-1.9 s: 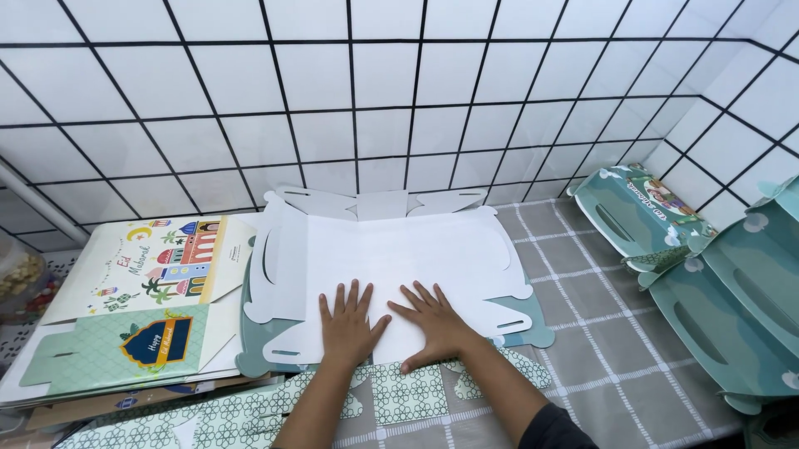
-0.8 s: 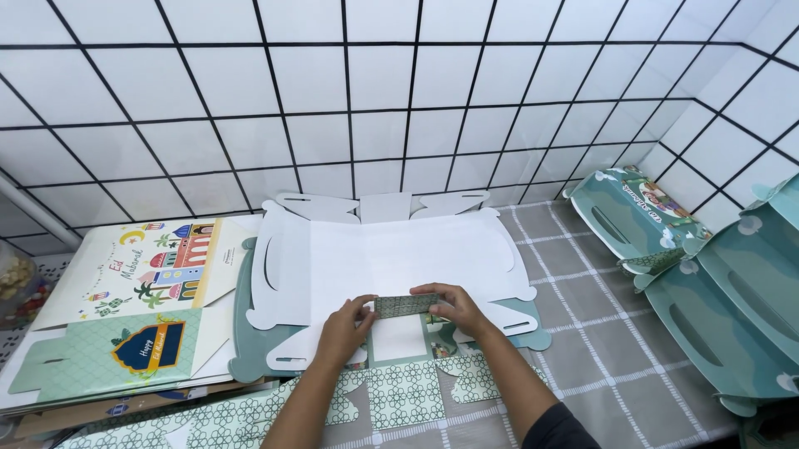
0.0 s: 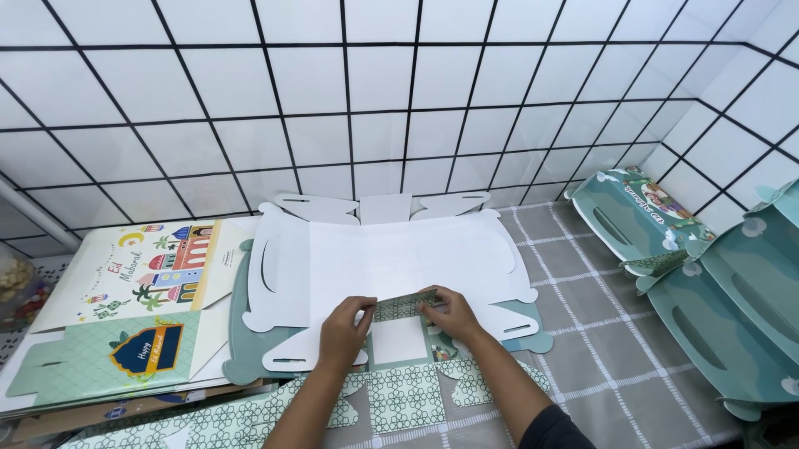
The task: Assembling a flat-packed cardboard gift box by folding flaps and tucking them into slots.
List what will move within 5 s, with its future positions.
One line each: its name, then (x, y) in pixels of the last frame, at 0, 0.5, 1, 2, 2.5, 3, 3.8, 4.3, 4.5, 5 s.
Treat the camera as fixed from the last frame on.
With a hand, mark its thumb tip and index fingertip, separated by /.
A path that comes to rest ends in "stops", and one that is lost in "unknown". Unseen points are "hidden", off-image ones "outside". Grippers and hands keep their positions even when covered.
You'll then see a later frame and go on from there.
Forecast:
teal cardboard gift box with white inside: (387, 267) (387, 266) (389, 268) (397, 257) (399, 257) (400, 257) (399, 258) (397, 255) stops
left hand: (372, 309)/(374, 303) (343, 366)/(346, 311) (318, 309)/(323, 310) (371, 306)/(388, 290) (378, 311)/(398, 299) (395, 323)/(413, 305) (390, 322)/(413, 301) (377, 318)/(395, 291) (379, 319)/(395, 291) (384, 319)/(390, 289)
right hand: (417, 303)/(417, 299) (417, 302)/(426, 307) (417, 303)/(420, 302) (424, 294)/(418, 306) (421, 289)/(412, 298) (421, 292)/(409, 285) (415, 292)/(406, 269) (483, 278)/(507, 263) (494, 269)/(522, 259) (518, 271)/(492, 260)

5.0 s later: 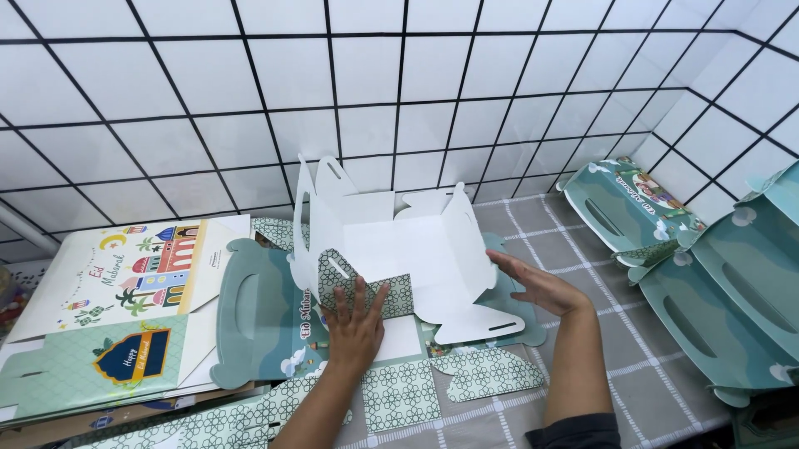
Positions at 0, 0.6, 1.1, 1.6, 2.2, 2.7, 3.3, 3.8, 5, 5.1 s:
teal cardboard gift box with white inside: (387, 249) (391, 251) (379, 248) (365, 244) (373, 243) (370, 240) (378, 238) (373, 241) (374, 232) (374, 232)
left hand: (380, 315)/(385, 286) (379, 314)/(384, 285) (386, 317)/(379, 283) (391, 315)/(369, 280) (376, 315)/(382, 284) (385, 318)/(392, 290) (405, 336)/(405, 325) (402, 322)/(398, 301) (392, 321)/(395, 293) (395, 324)/(400, 299)
right hand: (514, 265)/(488, 253) (506, 273)/(504, 284) (507, 292)/(459, 247) (394, 319)/(420, 251) (417, 285)/(452, 252) (404, 295)/(423, 260) (397, 312)/(442, 257) (404, 311)/(420, 266) (401, 288)/(395, 264) (393, 294)/(398, 256)

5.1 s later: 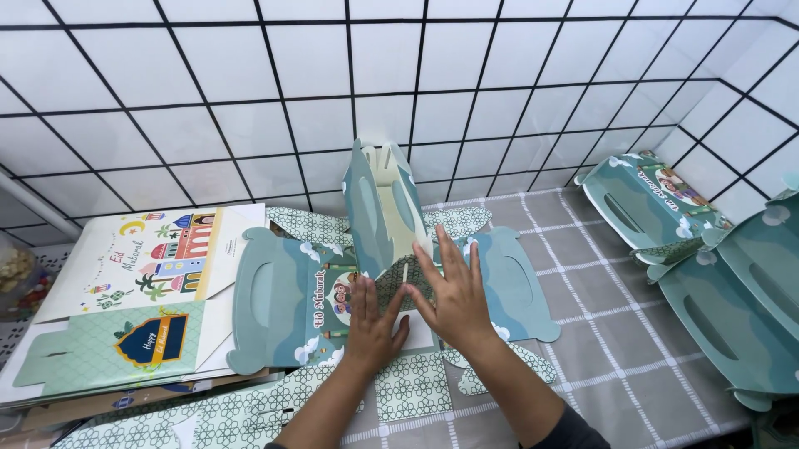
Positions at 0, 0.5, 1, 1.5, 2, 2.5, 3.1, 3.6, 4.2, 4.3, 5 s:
teal cardboard gift box with white inside: (386, 222) (388, 225) (390, 227) (392, 229) (398, 240) (406, 242) (417, 225) (416, 214) (416, 215) (416, 215) (431, 226)
left hand: (404, 314)/(410, 289) (408, 318)/(387, 291) (415, 325)/(399, 294) (419, 331)/(408, 298) (400, 311)/(380, 274) (396, 308)/(369, 268) (387, 304)/(348, 267) (394, 309)/(362, 268) (373, 284)/(339, 264) (362, 275)/(330, 262) (393, 278)/(379, 264)
right hand: (404, 284)/(409, 247) (405, 294)/(411, 282) (411, 286)/(428, 271) (422, 274)/(452, 222) (469, 261)/(461, 214) (431, 269)/(465, 214) (460, 247)/(483, 220) (450, 259)/(463, 226) (443, 262)/(463, 228) (439, 262)/(460, 230) (398, 287)/(464, 236)

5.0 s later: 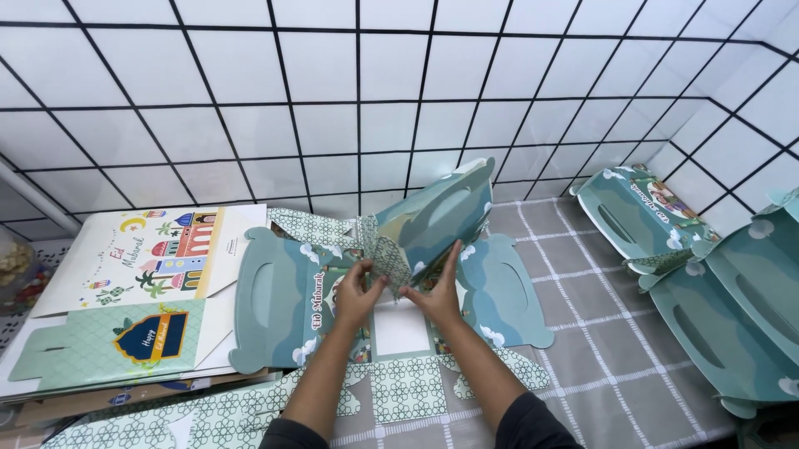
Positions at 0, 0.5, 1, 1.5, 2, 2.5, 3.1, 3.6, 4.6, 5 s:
teal cardboard gift box with white inside: (428, 229) (427, 229) (438, 234) (434, 231) (434, 229) (435, 231) (441, 229) (443, 224) (427, 229) (417, 229)
left hand: (390, 280)/(376, 266) (396, 286)/(378, 260) (409, 304)/(398, 267) (376, 276)/(356, 245) (395, 286)/(399, 255) (403, 294)/(405, 243) (395, 277)/(400, 247) (378, 262)/(351, 229) (393, 268)/(356, 247) (377, 257)/(343, 247)
right hand: (395, 289)/(460, 240) (396, 286)/(455, 241) (393, 298)/(414, 263) (405, 284)/(431, 281) (405, 282)/(436, 256) (421, 275)/(448, 256) (412, 278)/(428, 252) (411, 281)/(425, 253) (411, 288)/(423, 263) (410, 290)/(421, 266)

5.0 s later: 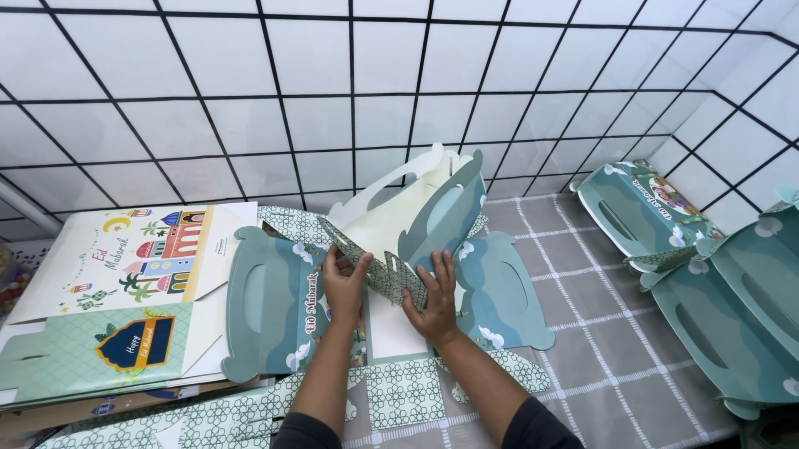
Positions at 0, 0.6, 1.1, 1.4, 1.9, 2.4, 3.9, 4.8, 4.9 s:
teal cardboard gift box with white inside: (412, 227) (430, 223) (417, 227) (408, 233) (390, 267) (396, 284) (416, 284) (432, 292) (432, 292)
left hand: (371, 256)/(336, 246) (390, 270)/(367, 240) (385, 258)/(356, 229) (366, 254)/(351, 233) (316, 253)/(317, 226) (318, 257)/(326, 229) (353, 262)/(350, 256) (434, 297)/(440, 283) (435, 291)/(447, 275)
right hand: (405, 290)/(416, 266) (401, 288)/(416, 259) (376, 314)/(385, 282) (379, 312)/(389, 281) (461, 263)/(506, 231) (464, 271)/(465, 257) (487, 239)/(491, 226) (442, 256)/(490, 208) (439, 260)/(491, 206)

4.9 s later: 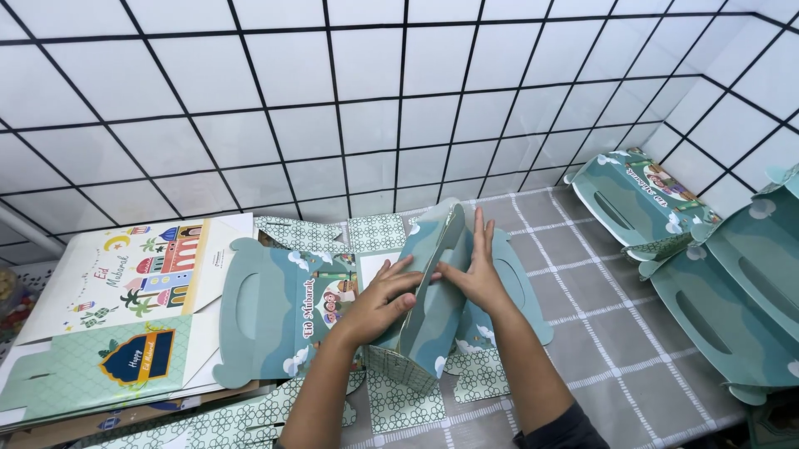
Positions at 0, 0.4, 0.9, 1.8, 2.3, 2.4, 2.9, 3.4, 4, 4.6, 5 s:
teal cardboard gift box with white inside: (424, 294) (423, 295) (425, 295) (430, 298) (426, 300) (425, 300) (424, 299) (424, 297) (420, 309) (417, 318) (413, 280)
left hand: (423, 294)/(438, 276) (429, 300)/(432, 277) (436, 311)/(428, 283) (432, 307)/(424, 297) (430, 295)/(430, 285) (429, 291)/(430, 276) (438, 317)/(433, 265) (434, 313)/(423, 262) (400, 313)/(426, 282) (395, 319)/(419, 288) (362, 274)/(343, 234)
right hand: (430, 261)/(480, 205) (432, 262)/(467, 208) (423, 264)/(456, 223) (430, 279)/(470, 211) (427, 272)/(439, 219) (428, 268)/(434, 221) (439, 263)/(430, 229) (429, 259)/(431, 228) (450, 248)/(454, 213) (460, 261)/(471, 250) (475, 239)/(488, 239)

